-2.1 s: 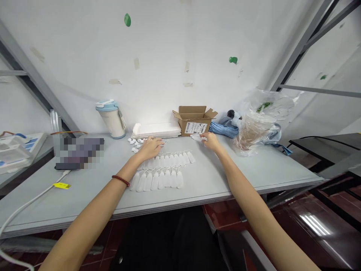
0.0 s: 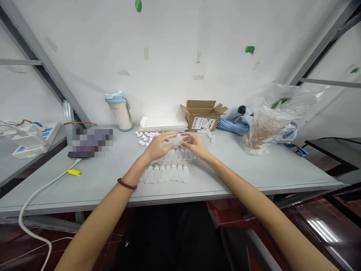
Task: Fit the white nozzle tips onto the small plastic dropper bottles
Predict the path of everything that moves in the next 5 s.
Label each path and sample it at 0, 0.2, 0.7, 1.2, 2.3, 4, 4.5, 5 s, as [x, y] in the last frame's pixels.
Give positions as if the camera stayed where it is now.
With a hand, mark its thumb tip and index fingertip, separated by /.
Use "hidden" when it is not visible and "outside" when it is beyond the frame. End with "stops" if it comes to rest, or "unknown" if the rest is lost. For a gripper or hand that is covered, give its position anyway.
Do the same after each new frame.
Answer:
translucent dropper bottle: [180, 139] [180, 140] [181, 139] [180, 140] [184, 149] [193, 173] stops
left hand: [176, 143]/[180, 136] [177, 144]/[181, 138] [176, 142]/[180, 139] [182, 148]/[181, 134] [183, 155]/[186, 143] unknown
right hand: [180, 143]/[180, 136] [179, 145]/[177, 136] [180, 143]/[182, 136] [181, 142]/[181, 138] [185, 148]/[183, 147] [195, 155]/[195, 158] [204, 135]/[205, 134] [212, 139]/[213, 138]

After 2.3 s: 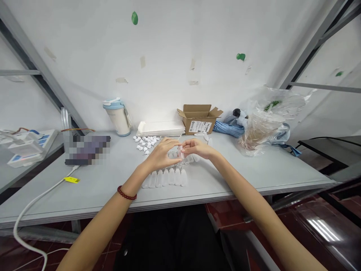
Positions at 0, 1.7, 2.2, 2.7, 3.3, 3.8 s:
translucent dropper bottle: [181, 153] [190, 177] stops
translucent dropper bottle: hidden hidden hidden [209, 137] [210, 131] [183, 145]
right hand: [182, 152]/[180, 151] [192, 159]/[193, 162] [201, 139]/[202, 137] [209, 142]/[210, 140] [208, 135]/[210, 129] [180, 147]/[177, 141]

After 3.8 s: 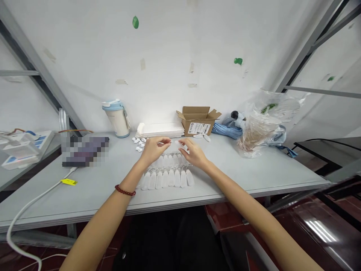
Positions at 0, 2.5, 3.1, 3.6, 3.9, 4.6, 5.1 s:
translucent dropper bottle: [183, 147] [191, 161] [195, 162] [196, 163] [196, 160] [198, 174] [193, 178]
right hand: [180, 149]/[177, 143] [191, 166]/[189, 160] [194, 167]/[192, 161] [195, 165]/[195, 159] [196, 161]/[196, 159] [200, 170]/[197, 172] [198, 175]/[196, 178]

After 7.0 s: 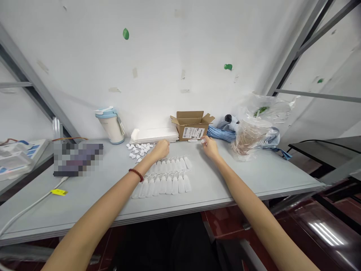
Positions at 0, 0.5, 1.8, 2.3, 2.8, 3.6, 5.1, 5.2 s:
translucent dropper bottle: [202, 142] [183, 159] [188, 162] [192, 167] [191, 168] [195, 173] [196, 180] [196, 180]
left hand: [172, 146]/[172, 145] [177, 154]/[178, 154] [184, 163]/[187, 161] [188, 172]/[193, 164] [190, 176]/[195, 161] [197, 180]/[198, 165] unknown
right hand: [203, 144]/[201, 139] [181, 163]/[181, 162] [185, 165]/[186, 159] [189, 167]/[191, 164] [189, 169]/[191, 167] [197, 167]/[193, 172] [200, 168]/[195, 170] [200, 168]/[195, 170]

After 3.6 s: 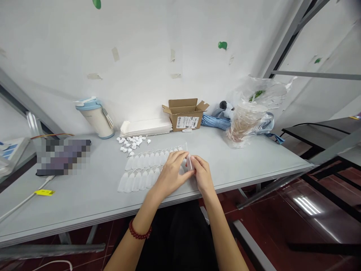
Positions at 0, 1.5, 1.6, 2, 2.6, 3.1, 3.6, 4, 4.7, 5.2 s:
translucent dropper bottle: [189, 163] [191, 169] stops
translucent dropper bottle: hidden hidden hidden [186, 130] [187, 132] [171, 137] [164, 141] [162, 141] [159, 144] [161, 145]
right hand: [191, 157]/[187, 162] [195, 157]/[190, 160] [194, 157]/[190, 159] [191, 129]/[187, 126] [190, 135]/[188, 131] [170, 137]/[169, 135] [164, 144]/[162, 137] [163, 145]/[161, 139] [163, 148]/[155, 141] [162, 149]/[157, 142]

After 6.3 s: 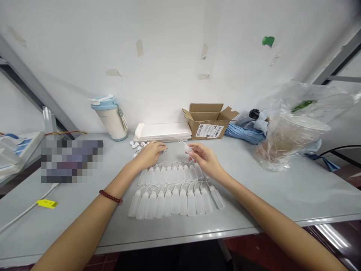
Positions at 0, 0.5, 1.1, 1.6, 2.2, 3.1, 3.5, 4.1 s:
translucent dropper bottle: [189, 151] [187, 154] [180, 159] [183, 163] [183, 163] [184, 163] [184, 157] [183, 158]
white nozzle tip: hidden [166, 151] [172, 156] [177, 161] [178, 162] [179, 162] [176, 155] [177, 156]
left hand: [160, 151]/[170, 150] [166, 153]/[168, 152] [174, 157]/[177, 156] [179, 161]/[178, 166] [180, 166]/[180, 162] [182, 162]/[182, 170] [176, 152]/[176, 164] [177, 157]/[178, 163]
right hand: [189, 152]/[187, 148] [186, 155]/[184, 152] [183, 162]/[179, 159] [184, 160]/[183, 156] [185, 159]/[183, 156] [185, 158]/[183, 155] [185, 160]/[181, 154] [187, 156]/[186, 163]

